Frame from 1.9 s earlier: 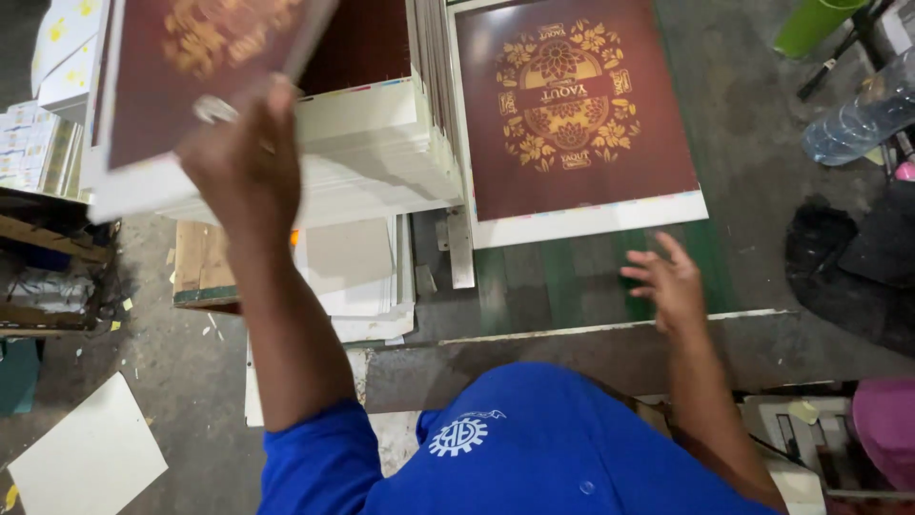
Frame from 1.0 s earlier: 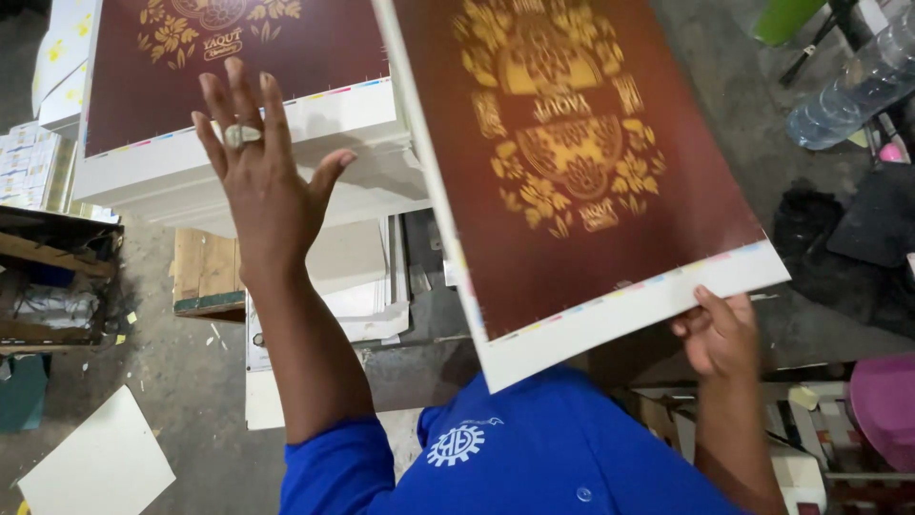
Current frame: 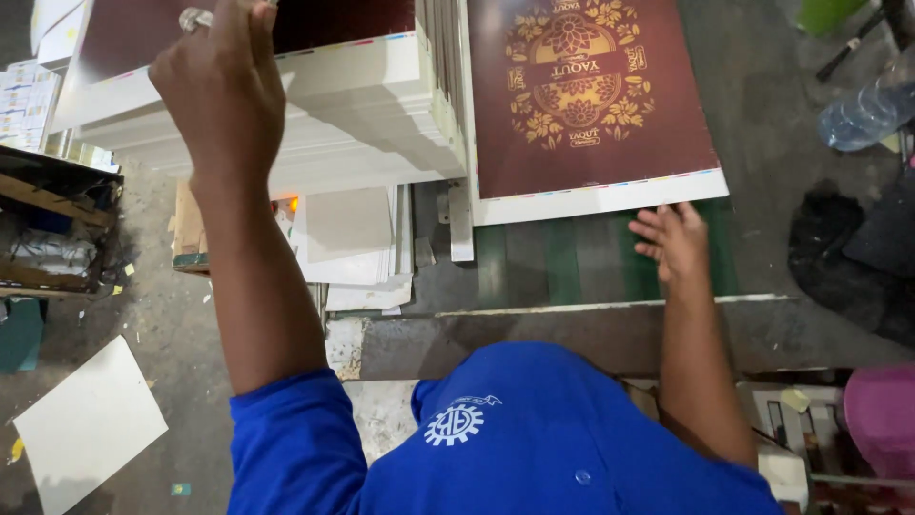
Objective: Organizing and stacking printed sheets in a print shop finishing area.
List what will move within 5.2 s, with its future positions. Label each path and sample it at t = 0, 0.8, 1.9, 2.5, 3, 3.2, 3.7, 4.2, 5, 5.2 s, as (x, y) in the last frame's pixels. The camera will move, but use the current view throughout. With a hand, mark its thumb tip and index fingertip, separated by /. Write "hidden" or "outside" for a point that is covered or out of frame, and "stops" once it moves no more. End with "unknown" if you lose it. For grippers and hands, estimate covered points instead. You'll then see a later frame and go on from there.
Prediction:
maroon and gold printed sheet: (143, 29) (523, 56) (583, 73) (686, 56) hidden hidden hidden hidden hidden hidden
maroon and gold printed sheet: hidden (195, 10) (121, 35) (428, 63) (610, 113) (624, 158) (588, 99) (657, 63) hidden hidden
maroon and gold printed sheet: hidden hidden hidden (183, 42) (183, 42) (183, 42) (117, 56) (389, 78) (626, 146) (605, 163)
maroon and gold printed sheet: hidden hidden hidden hidden hidden hidden hidden (130, 44) (163, 47) (131, 52)
left hand: (260, 16)/(252, 38) (445, 186)/(419, 139) (250, 22)/(247, 27) (578, 251)/(555, 197) (367, 112)/(301, 31) (358, 84)/(300, 2) (255, 32)/(250, 26) (552, 188)/(522, 148) (336, 98)/(303, 38) (323, 78)/(298, 42)
right hand: (662, 204)/(663, 195) (695, 232)/(698, 211) (680, 203)/(679, 196) (612, 193)/(600, 174) (730, 296)/(734, 287) (735, 302)/(740, 293) (681, 215)/(678, 207) (597, 214)/(588, 179) (734, 305)/(740, 292) (712, 299)/(718, 289)

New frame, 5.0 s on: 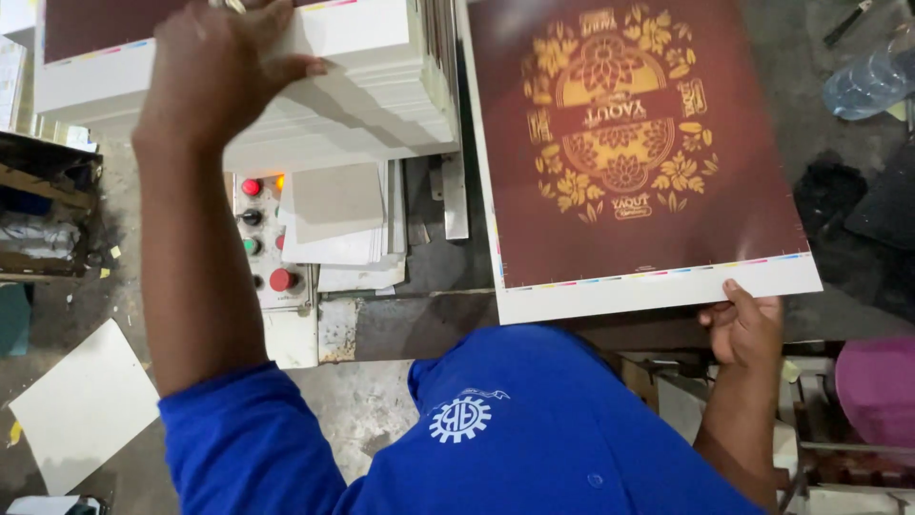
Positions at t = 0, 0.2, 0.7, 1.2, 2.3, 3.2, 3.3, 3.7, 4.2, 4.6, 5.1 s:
maroon and gold printed sheet: (622, 122) (600, 141) (583, 60) (701, 49) hidden hidden hidden hidden hidden hidden hidden
maroon and gold printed sheet: (122, 21) (86, 28) (146, 15) (423, 54) (597, 116) (695, 21) hidden hidden hidden hidden hidden
maroon and gold printed sheet: hidden hidden outside outside outside (411, 20) (441, 20) (608, 56) (609, 129) (583, 54) outside
maroon and gold printed sheet: hidden hidden hidden hidden hidden outside outside outside outside (175, 3) outside
left hand: (317, 76)/(279, 10) (303, 55)/(274, 15) (254, 36)/(253, 28) (572, 247)/(562, 181) (325, 72)/(286, 26) (552, 213)/(538, 167) (535, 240)/(513, 185) (376, 58)/outside (379, 58)/outside (287, 39)/(288, 16) (541, 159)/(521, 129)
right hand: (731, 283)/(737, 269) (709, 277)/(715, 266) (666, 211)/(671, 200) (590, 181)/(580, 156) (691, 255)/(701, 243) (566, 184)/(552, 154) (592, 180)/(584, 158) (707, 270)/(718, 256) (701, 278)/(709, 262) (656, 183)/(654, 173) (563, 197)/(555, 147)

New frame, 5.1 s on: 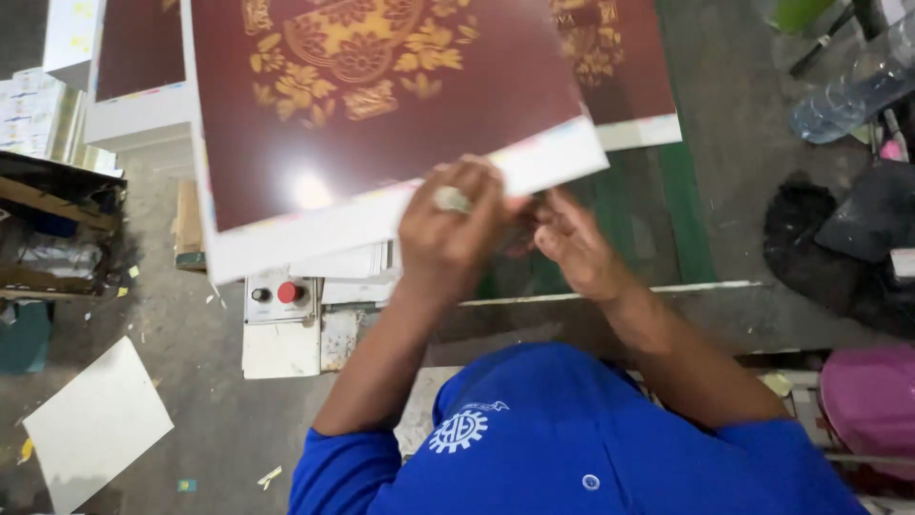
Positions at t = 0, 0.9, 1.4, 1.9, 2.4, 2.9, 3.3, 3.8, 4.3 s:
maroon and gold printed sheet: (372, 57) (595, 157) (570, 100) (622, 70) hidden hidden hidden hidden hidden
maroon and gold printed sheet: (140, 40) (140, 40) (121, 79) (359, 72) (558, 81) (583, 159) (570, 103) (625, 75) hidden
maroon and gold printed sheet: hidden hidden hidden (132, 49) (132, 49) (171, 47) (121, 69) (360, 80) (557, 95)
left hand: (514, 198)/(494, 171) (348, 98)/(303, 48) (255, 48)/(258, 54) (493, 183)/(476, 150) (346, 126)/(314, 85) (321, 106)/(276, 58) (252, 40)/(254, 43) (502, 197)/(487, 159) (355, 118)/(310, 68)
right hand: (542, 229)/(534, 182) (709, 294)/(714, 283) (665, 211)/(665, 202) (549, 222)/(540, 182) (675, 247)/(679, 229) (683, 295)/(685, 282) (661, 218)/(663, 208) (564, 217)/(556, 182) (692, 260)/(698, 244)

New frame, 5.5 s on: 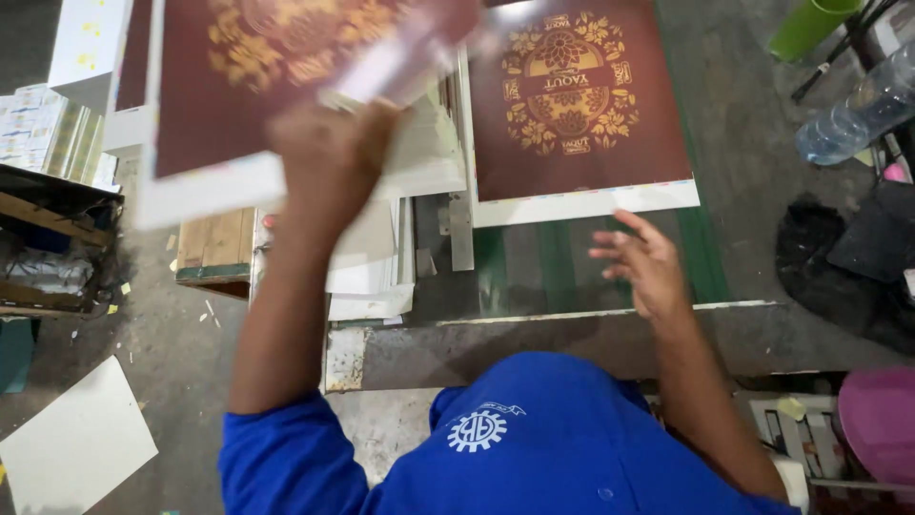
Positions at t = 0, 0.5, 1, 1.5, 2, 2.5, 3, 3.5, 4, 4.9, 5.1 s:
maroon and gold printed sheet: hidden (543, 138) (590, 115) (573, 146) (627, 94) hidden hidden hidden hidden hidden hidden
maroon and gold printed sheet: (293, 43) (353, 54) (332, 76) (315, 95) (385, 94) (544, 92) (593, 180) (575, 132) (630, 101) hidden hidden
maroon and gold printed sheet: (133, 57) (133, 57) (133, 57) (133, 57) (133, 57) (133, 57) (133, 57) (157, 79) (380, 88) (603, 149) (590, 178)
maroon and gold printed sheet: hidden hidden hidden hidden hidden hidden hidden hidden (155, 62) (170, 70) (128, 75)
left hand: (385, 113)/(374, 125) (478, 180)/(472, 169) unknown
right hand: (621, 238)/(622, 215) (515, 205)/(508, 187) (681, 275)/(689, 262) (661, 263)/(662, 259) (605, 238)/(605, 210) (677, 246)/(681, 230) (700, 313)/(704, 304) (663, 252)/(664, 243) (604, 224)/(598, 198) (724, 312)/(727, 305) (713, 315)/(717, 304)

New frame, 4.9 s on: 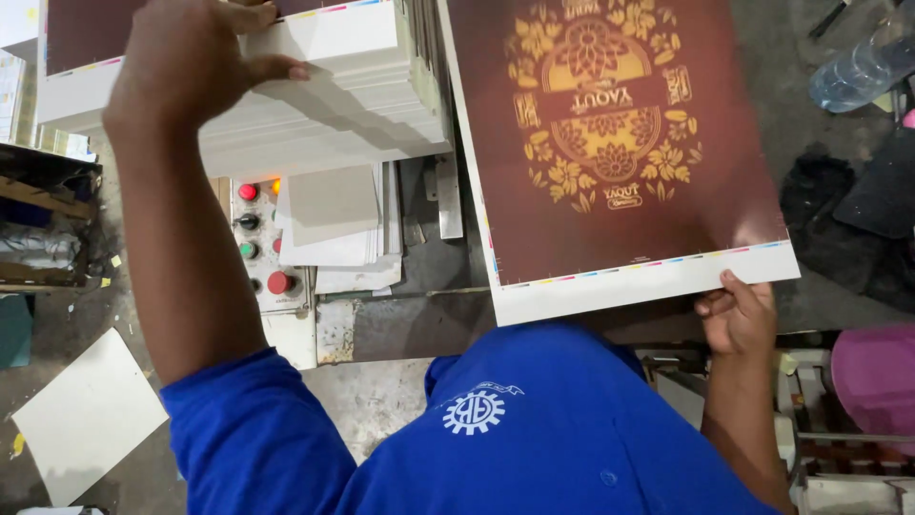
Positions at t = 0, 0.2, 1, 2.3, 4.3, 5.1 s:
maroon and gold printed sheet: (603, 103) (589, 136) (609, 43) hidden hidden hidden
maroon and gold printed sheet: (100, 26) (46, 33) (287, 63) (587, 121) hidden hidden
maroon and gold printed sheet: hidden hidden (52, 45) (43, 42) (574, 117) outside
maroon and gold printed sheet: hidden hidden hidden hidden (30, 57) outside
left hand: (302, 75)/(261, 18) (277, 52)/(249, 14) (422, 146)/(404, 120) (238, 23)/(224, 17) (215, 21)/(212, 17) (548, 205)/(541, 156)
right hand: (725, 272)/(728, 265) (713, 275)/(718, 264) (645, 181)/(651, 163) (689, 258)/(694, 243) (663, 246)/(662, 239) (592, 176)/(572, 156)

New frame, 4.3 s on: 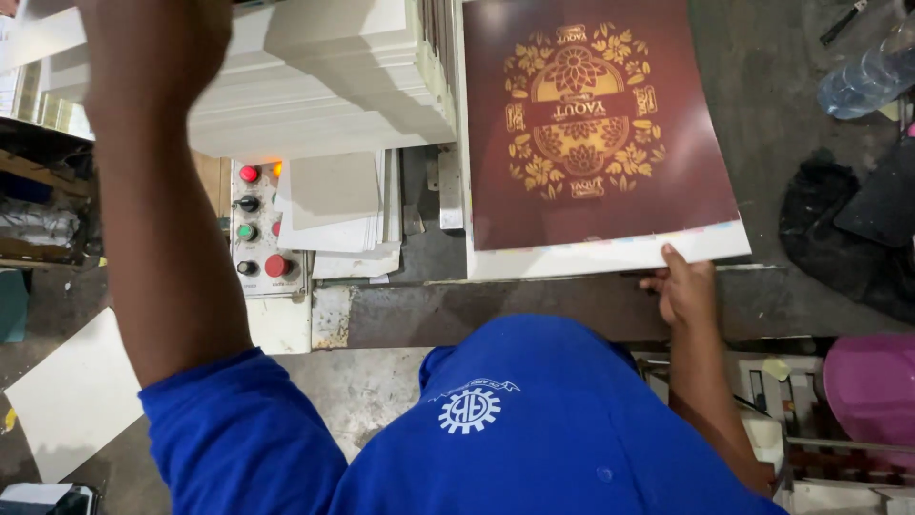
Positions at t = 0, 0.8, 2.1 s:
maroon and gold printed sheet: (583, 114) outside hidden
maroon and gold printed sheet: (43, 21) outside (583, 103)
maroon and gold printed sheet: hidden outside (141, 41)
left hand: outside (554, 198)/(550, 148) (287, 21)/(284, 29)
right hand: (666, 249)/(665, 242) (600, 172)/(580, 151) (675, 236)/(681, 223)

